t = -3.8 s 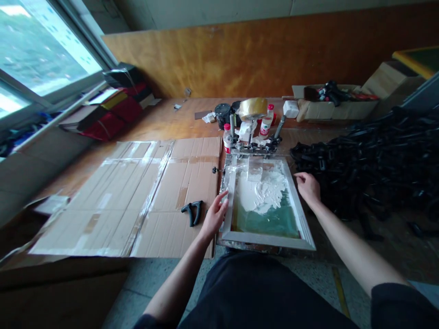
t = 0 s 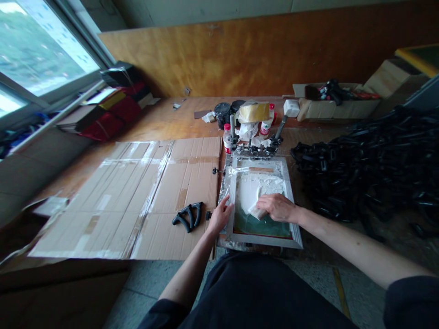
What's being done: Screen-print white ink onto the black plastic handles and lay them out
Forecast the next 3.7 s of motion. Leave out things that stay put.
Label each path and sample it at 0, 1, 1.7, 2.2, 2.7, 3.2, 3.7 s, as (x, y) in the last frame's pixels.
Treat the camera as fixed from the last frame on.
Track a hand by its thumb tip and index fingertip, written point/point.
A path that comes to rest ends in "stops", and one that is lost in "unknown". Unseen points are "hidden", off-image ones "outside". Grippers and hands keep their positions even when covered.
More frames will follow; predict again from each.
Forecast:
aluminium-framed printing screen: (261, 201) (304, 151) (301, 153) (301, 153) (270, 199) (261, 199) (262, 200)
small ink squeegee: (258, 209) hidden hidden hidden (255, 169) (252, 201) (255, 210)
black plastic handle: hidden (257, 198) (173, 228) (175, 227) (177, 223) stops
black plastic handle: hidden hidden (318, 199) (255, 199) hidden hidden hidden
left hand: (232, 205)/(229, 197) (218, 155)/(228, 151) (182, 221)/(185, 229) (201, 177)/(204, 184) (226, 194)/(230, 192) (232, 205)/(229, 198) (232, 205)/(230, 199)
right hand: (264, 208)/(261, 212) (279, 174)/(283, 178) (314, 207)/(313, 197) (265, 198)/(255, 194) unknown

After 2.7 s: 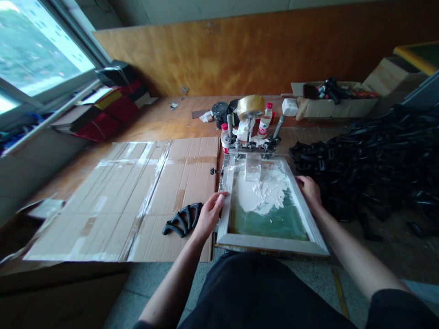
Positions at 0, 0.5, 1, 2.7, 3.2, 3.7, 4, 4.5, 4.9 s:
aluminium-framed printing screen: (266, 201) (258, 200) (259, 201) (300, 153) (300, 153) (263, 202) stops
small ink squeegee: (252, 170) (249, 203) (252, 212) hidden hidden (252, 170) (250, 176) (251, 202) (253, 172)
black plastic handle: hidden hidden hidden (302, 194) (249, 200) hidden hidden hidden hidden
left hand: (222, 196)/(227, 193) (229, 207)/(227, 199) (229, 206)/(228, 200) (173, 227)/(179, 239) (200, 169)/(209, 171) (225, 199)/(227, 193) (230, 206)/(226, 197) (229, 206)/(227, 198) (228, 203)/(225, 194)

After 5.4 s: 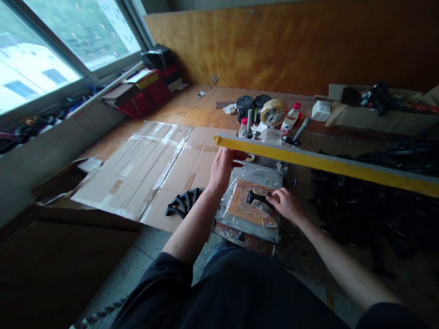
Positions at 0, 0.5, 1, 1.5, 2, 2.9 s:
aluminium-framed printing screen: (312, 162) (287, 148) stops
black plastic handle: (186, 201) (186, 201) (183, 197) (184, 196) (186, 196) (183, 187)
black plastic handle: (180, 205) (180, 205) (180, 205) (180, 205) (180, 205) (177, 187)
black plastic handle: (174, 210) (174, 210) (174, 210) (174, 210) (174, 210) (169, 189)
black plastic handle: (259, 198) (198, 211) (142, 220) (142, 216) (143, 208) (146, 186)
left hand: (224, 145)/(239, 147) (215, 205)/(223, 211) (173, 217)/(179, 225) (173, 217)/(179, 225) (174, 212)/(179, 220) (188, 204)/(185, 194)
right hand: (271, 195)/(275, 196) (222, 212)/(226, 211) (181, 205)/(188, 200) (179, 205)/(179, 204) (189, 197)/(194, 196) (189, 199)/(190, 195)

